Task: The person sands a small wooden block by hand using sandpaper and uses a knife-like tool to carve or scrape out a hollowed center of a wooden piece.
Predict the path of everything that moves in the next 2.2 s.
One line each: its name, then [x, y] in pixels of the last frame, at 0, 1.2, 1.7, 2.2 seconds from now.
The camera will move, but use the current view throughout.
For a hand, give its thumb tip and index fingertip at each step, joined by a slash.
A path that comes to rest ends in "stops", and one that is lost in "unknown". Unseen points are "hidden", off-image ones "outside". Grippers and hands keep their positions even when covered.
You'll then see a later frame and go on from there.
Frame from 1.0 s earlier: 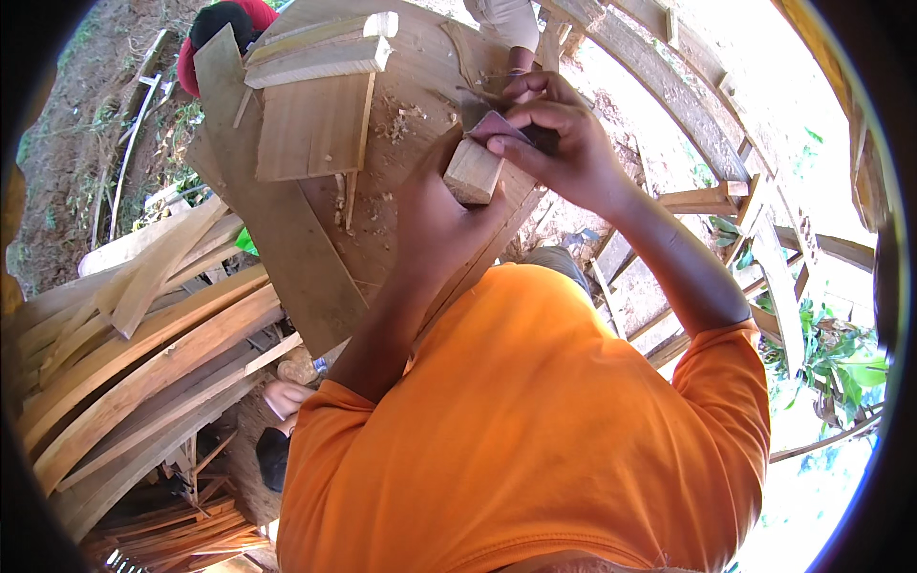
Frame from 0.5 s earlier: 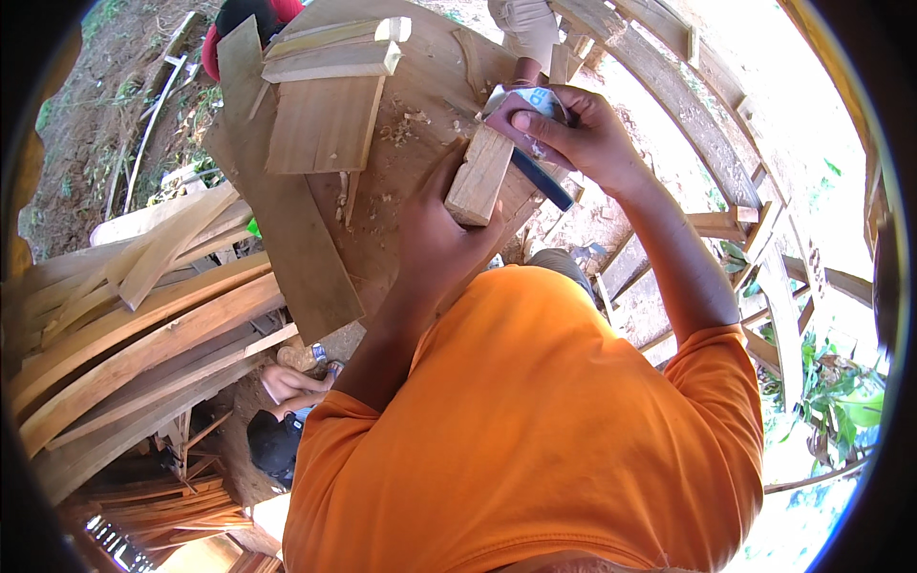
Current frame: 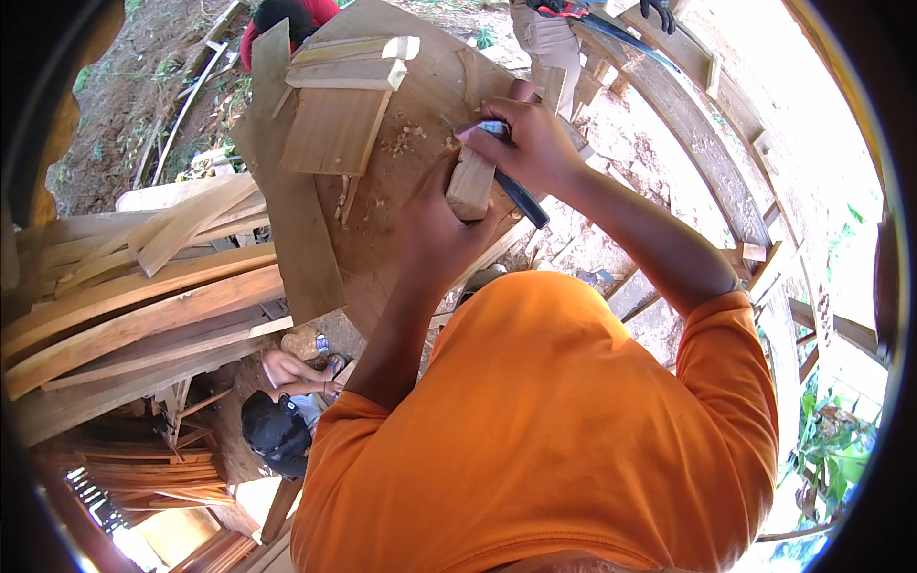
small wooden block: [473, 179] [445, 180] [447, 174] [442, 187]
folded piece of sandpaper: [484, 130] [443, 143] [461, 120] [442, 128]
left hand: [485, 204]/[459, 157] [474, 190]/[454, 170] [471, 194]/[447, 171] [470, 200]/[443, 176]
right hand: [465, 140]/[488, 139] [424, 165]/[439, 159] [440, 133]/[467, 141] [437, 151]/[441, 123]

